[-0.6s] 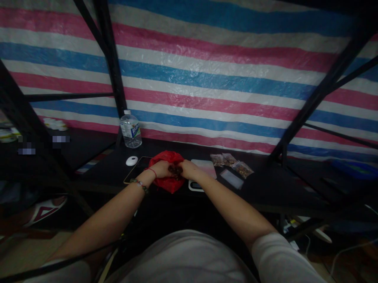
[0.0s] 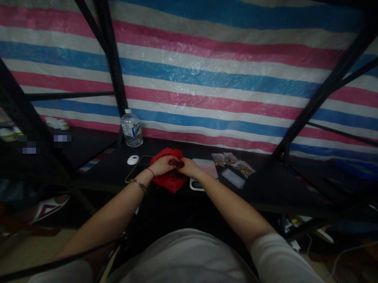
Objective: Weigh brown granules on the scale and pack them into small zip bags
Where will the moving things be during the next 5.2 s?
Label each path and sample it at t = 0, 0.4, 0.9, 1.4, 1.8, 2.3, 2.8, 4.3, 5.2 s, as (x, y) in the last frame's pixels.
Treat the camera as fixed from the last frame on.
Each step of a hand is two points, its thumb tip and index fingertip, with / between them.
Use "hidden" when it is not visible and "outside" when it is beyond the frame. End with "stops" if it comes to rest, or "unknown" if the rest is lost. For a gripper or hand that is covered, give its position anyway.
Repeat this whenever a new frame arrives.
small clear plastic scoop cup: (180, 165) (180, 164) (181, 162) (185, 162) (199, 164) (210, 167) stops
left hand: (177, 167)/(180, 164) (177, 164)/(184, 160) (180, 162)/(185, 157) (170, 159)/(175, 157) (172, 168)/(179, 167) (179, 166)/(182, 167) (178, 167)/(174, 171) (198, 183)/(199, 180) (200, 180)/(198, 183)
right hand: (178, 171)/(178, 168) (178, 170)/(177, 163) (177, 170)/(176, 162) (181, 166)/(181, 158) (196, 166)/(197, 156) (205, 169)/(207, 162) (223, 171)/(225, 170) (206, 175)/(205, 181) (196, 185)/(190, 178)

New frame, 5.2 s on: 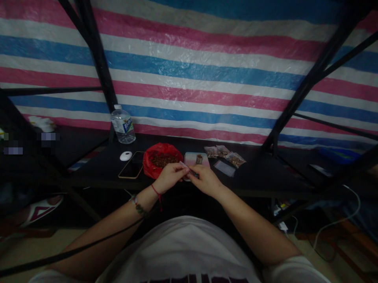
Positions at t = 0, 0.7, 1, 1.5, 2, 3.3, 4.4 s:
small clear plastic scoop cup: (199, 159) (199, 159) (199, 159) (199, 159) (199, 159) (199, 159) (192, 162)
left hand: (191, 170)/(190, 174) (191, 176)/(190, 181) (190, 173)/(188, 180) (187, 174)/(185, 182) (190, 174)/(187, 179) (188, 184)/(189, 168) (187, 176)/(185, 163)
right hand: (188, 175)/(182, 169) (189, 174)/(186, 175) (188, 177)/(184, 176) (197, 170)/(194, 170) (192, 176)/(187, 179) (187, 174)/(186, 173) (187, 171)/(188, 159)

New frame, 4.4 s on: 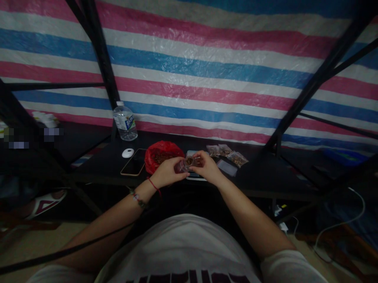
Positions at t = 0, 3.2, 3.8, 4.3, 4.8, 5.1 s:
small clear plastic scoop cup: (194, 161) (155, 165) (163, 157) (169, 156) (174, 157) (169, 159)
small clear zip bag: (182, 166) (150, 160) (151, 154) (159, 154) stops
left hand: (189, 175)/(187, 162) (154, 160)/(156, 161) (153, 156)/(156, 156) (162, 159)/(163, 158) (168, 168)/(165, 165) (167, 166)/(165, 165)
right hand: (189, 169)/(190, 157) (157, 171)/(158, 171) (163, 161)/(162, 163) (171, 161)/(169, 160) (178, 157)/(175, 156) (171, 161)/(171, 161)

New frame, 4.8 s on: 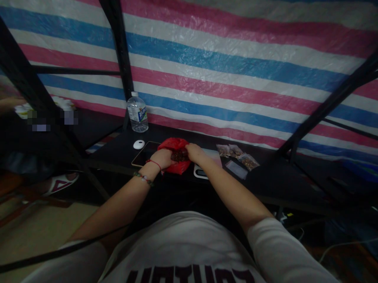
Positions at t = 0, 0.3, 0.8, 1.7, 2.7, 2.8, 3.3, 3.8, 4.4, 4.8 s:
left hand: (178, 163)/(174, 160) (177, 161)/(174, 160) (178, 154)/(177, 151) (177, 162)/(176, 162) (175, 164)/(174, 163) (175, 163)/(176, 163) (178, 155)/(181, 153) (178, 157)/(179, 156) (182, 157)/(181, 158) (182, 161)/(181, 160)
right hand: (188, 153)/(185, 152) (180, 156)/(180, 156) (182, 159)/(178, 154) (190, 164)/(188, 163) (184, 163)/(182, 162) (183, 164)/(180, 163) (180, 162)/(178, 157) (187, 158)/(185, 153) (187, 158)/(186, 157) (185, 158)/(185, 158)

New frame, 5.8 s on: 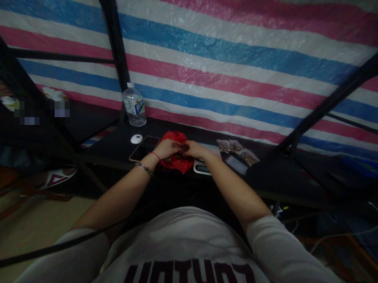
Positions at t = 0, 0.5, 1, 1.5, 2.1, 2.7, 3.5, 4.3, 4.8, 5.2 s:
small clear plastic scoop cup: (184, 148) (187, 147) (189, 148) (195, 150) (200, 151) (213, 152) (213, 152) (213, 152) (213, 152) (210, 151)
small clear zip bag: hidden (176, 143) (177, 142) (177, 146) (180, 143) (183, 145) (200, 163) (200, 160) (193, 165) (185, 160)
left hand: (181, 149)/(183, 147) (182, 146)/(185, 143) (181, 143)/(185, 139) (181, 150)/(183, 149) (187, 146)/(188, 140) (192, 151)/(189, 138) (197, 168)/(199, 162) (198, 159)/(199, 147) (204, 159)/(201, 156) (192, 144)/(194, 147)
right hand: (184, 156)/(180, 151) (186, 156)/(183, 146) (186, 155)/(184, 146) (193, 156)/(192, 147) (196, 156)/(196, 147) (210, 151)/(213, 140) (210, 167)/(203, 161) (208, 165)/(204, 156) (218, 149)/(214, 154) (207, 153)/(209, 144)

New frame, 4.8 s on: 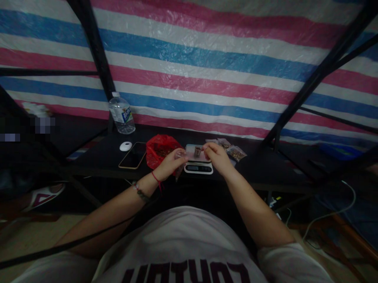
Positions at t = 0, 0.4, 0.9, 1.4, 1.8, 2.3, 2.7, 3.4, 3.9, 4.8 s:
small clear zip bag: (180, 165) (173, 161) (182, 161) (186, 163) (182, 162) (177, 163) (177, 167) (194, 163) (193, 163) (191, 162)
left hand: (190, 158)/(188, 156) (178, 146)/(181, 148) (192, 165)/(188, 158) (196, 169)/(195, 158) (193, 164)/(189, 159) (179, 149)/(187, 153) (178, 150)/(190, 159) (196, 167)/(196, 164) (196, 171)/(195, 157) (194, 166)/(193, 162)
right hand: (203, 147)/(200, 152) (196, 153)/(197, 145) (191, 158)/(192, 143) (191, 163)/(189, 145) (195, 164)/(189, 146) (201, 153)/(202, 145) (191, 156)/(188, 151) (199, 157)/(197, 152) (197, 155)/(199, 156) (193, 161)/(191, 157)

